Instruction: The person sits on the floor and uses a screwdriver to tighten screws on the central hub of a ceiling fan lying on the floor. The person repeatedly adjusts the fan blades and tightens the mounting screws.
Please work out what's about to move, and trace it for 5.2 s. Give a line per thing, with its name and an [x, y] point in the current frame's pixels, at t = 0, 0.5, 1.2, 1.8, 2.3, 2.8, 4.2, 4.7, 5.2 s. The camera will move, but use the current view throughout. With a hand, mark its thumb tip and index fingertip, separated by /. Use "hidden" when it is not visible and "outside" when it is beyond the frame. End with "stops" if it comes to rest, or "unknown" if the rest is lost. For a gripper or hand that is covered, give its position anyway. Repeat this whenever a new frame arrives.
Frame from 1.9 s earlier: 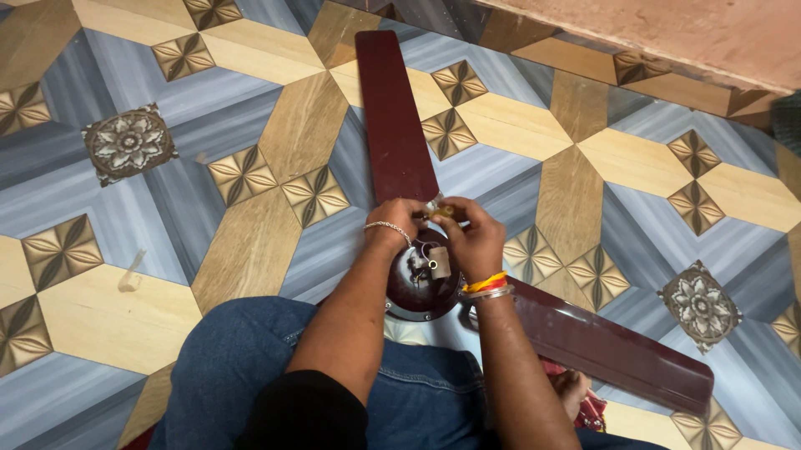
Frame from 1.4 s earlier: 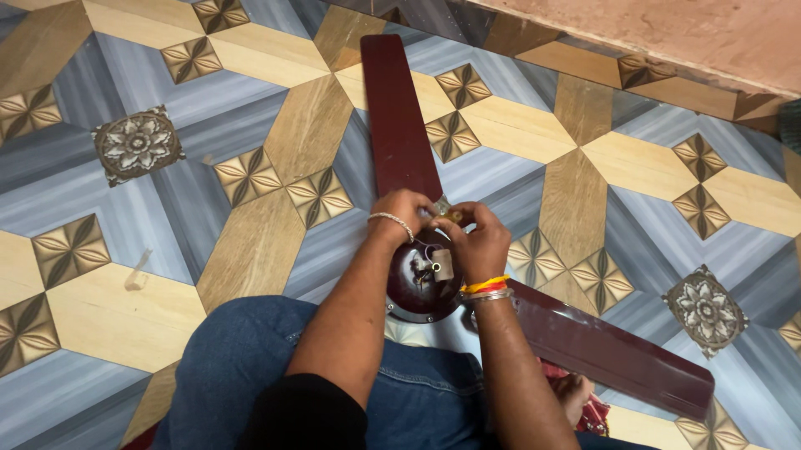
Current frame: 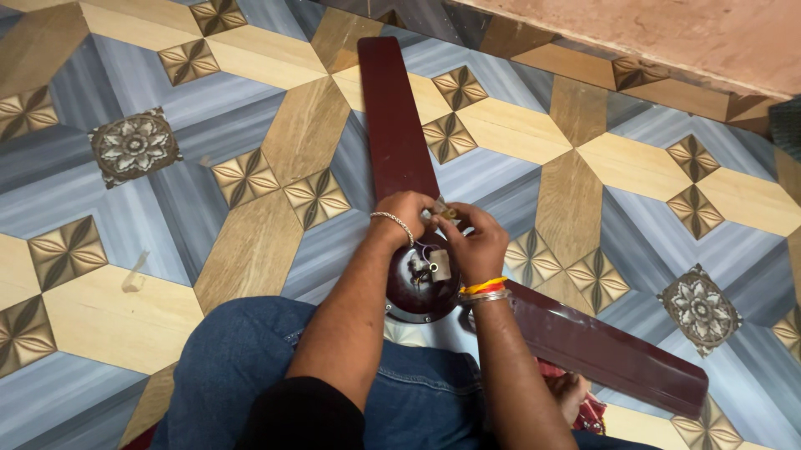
yellow-handled screwdriver: [447, 214] [436, 217] [447, 216] [504, 255] [488, 243] [490, 244] [492, 241] [490, 241] [490, 234]
left hand: [435, 221]/[437, 208] [422, 226]/[434, 206] [415, 195]/[418, 192] [450, 214]/[453, 214] [446, 233]/[459, 228] [457, 228]/[462, 231] [455, 228]/[463, 232] [453, 227]/[457, 226] [455, 229]/[467, 229]
right hand: [437, 217]/[450, 203] [437, 219]/[444, 200] [447, 211]/[465, 211] [515, 246]/[534, 251] [498, 237]/[510, 240] [501, 236]/[514, 239] [499, 236]/[512, 236] stops

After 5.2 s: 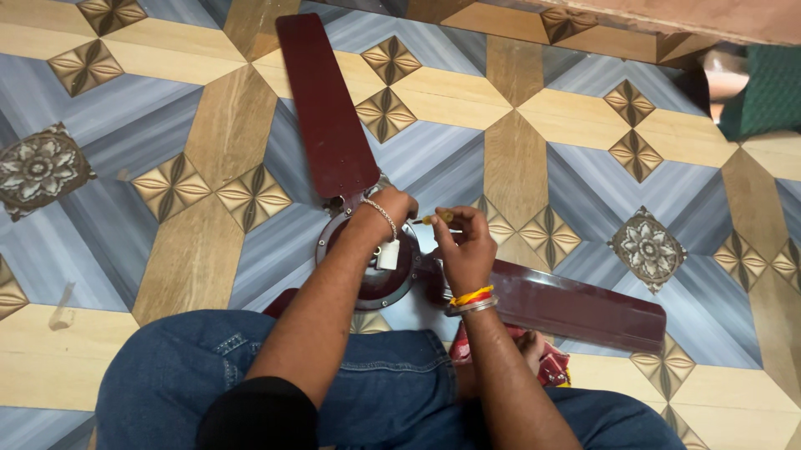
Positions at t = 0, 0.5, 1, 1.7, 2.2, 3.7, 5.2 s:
left hand: [400, 216]/[412, 215] [394, 225]/[411, 212] [413, 229]/[421, 213] [413, 221]/[418, 208] [409, 221]/[416, 213] [403, 221]/[413, 217] [407, 231]/[413, 218]
right hand: [436, 222]/[450, 214] [425, 221]/[439, 213] [418, 225]/[430, 211] [418, 220]/[427, 201] [416, 223]/[427, 203] [415, 223]/[435, 204] [404, 230]/[430, 224]

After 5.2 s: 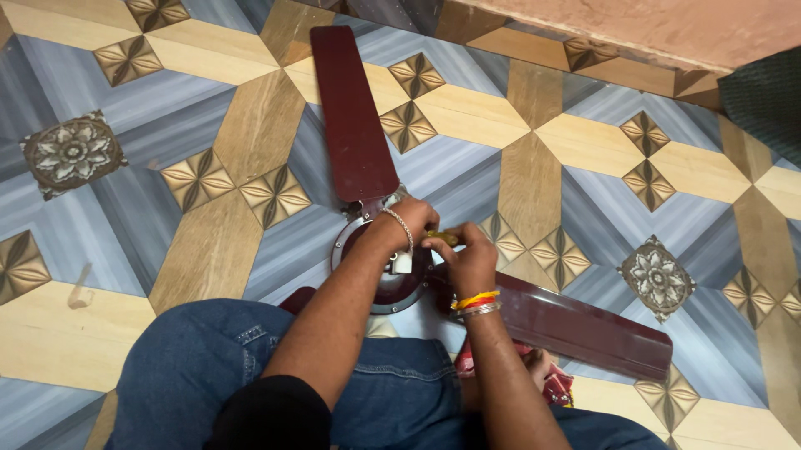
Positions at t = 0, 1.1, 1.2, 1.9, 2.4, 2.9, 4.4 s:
maroon three-blade ceiling fan: [380, 264] [380, 264] [383, 267] [396, 255] [400, 257] [399, 253] [401, 260]
yellow-handled screwdriver: [439, 236] [475, 246] [460, 294] [436, 304] [440, 294] [437, 289] [459, 268]
left hand: [424, 241]/[431, 228] [336, 215]/[336, 210] [334, 236]/[333, 227] [353, 229]/[345, 223] [350, 232]/[347, 227] [355, 233]/[347, 227] [389, 250]/[385, 242]
right hand: [424, 240]/[449, 235] [496, 224]/[489, 227] [448, 275]/[463, 261] [439, 299]/[436, 276] [440, 272]/[443, 265] [438, 263]/[444, 265] [456, 271]/[463, 251]

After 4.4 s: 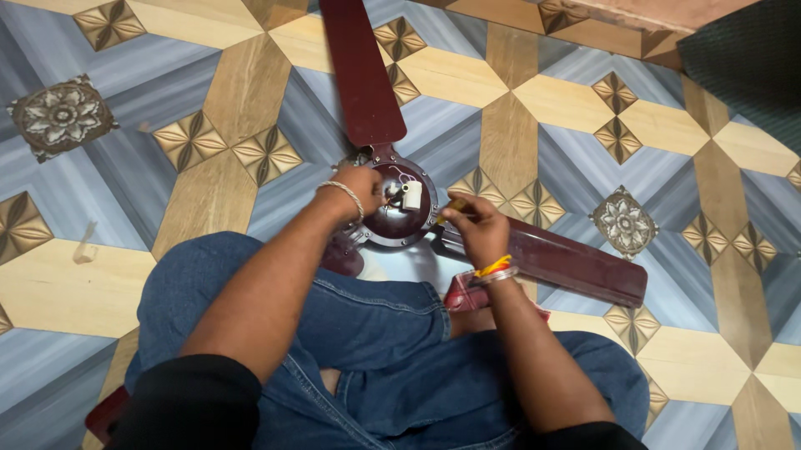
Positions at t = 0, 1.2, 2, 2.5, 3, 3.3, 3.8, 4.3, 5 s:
yellow-handled screwdriver: [448, 210] [429, 220] [442, 217] [437, 221] [440, 226] [429, 223] stops
left hand: [382, 200]/[378, 194] [422, 224]/[425, 208] [429, 228]/[426, 213] [430, 231]/[429, 209] [435, 233]/[430, 209] [375, 226]/[377, 179] [370, 193]/[374, 169] [370, 197]/[375, 169] unknown
right hand: [445, 213]/[451, 195] [422, 229]/[425, 207] [422, 226]/[431, 215] [419, 230]/[429, 216] [420, 232]/[430, 213] [425, 228]/[428, 207] [431, 224]/[425, 206] [426, 227]/[435, 216] [429, 224]/[436, 214]

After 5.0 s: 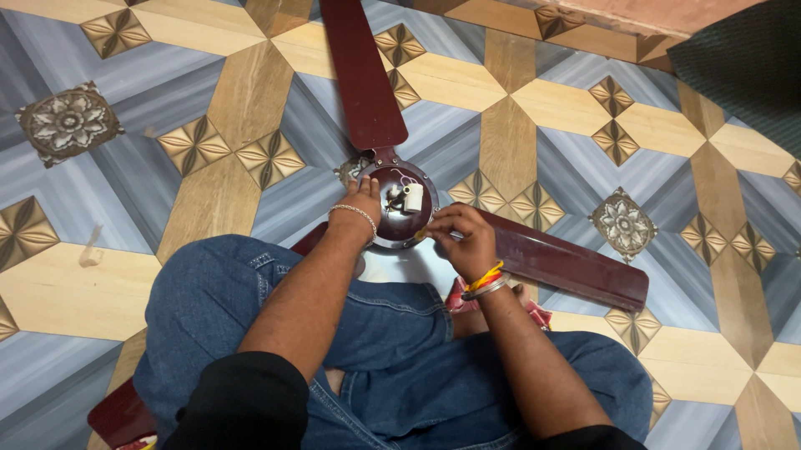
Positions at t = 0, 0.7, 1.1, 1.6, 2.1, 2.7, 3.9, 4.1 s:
yellow-handled screwdriver: [424, 233] [423, 281] [435, 276] [441, 275] [433, 247] [452, 220] [454, 211] [453, 210]
right hand: [427, 231]/[432, 221] [421, 267]/[419, 260] [430, 265]/[434, 254] [434, 260]/[439, 248] [428, 246]/[434, 233] [457, 223]/[459, 211] [452, 213]/[459, 196] [453, 214]/[459, 193]

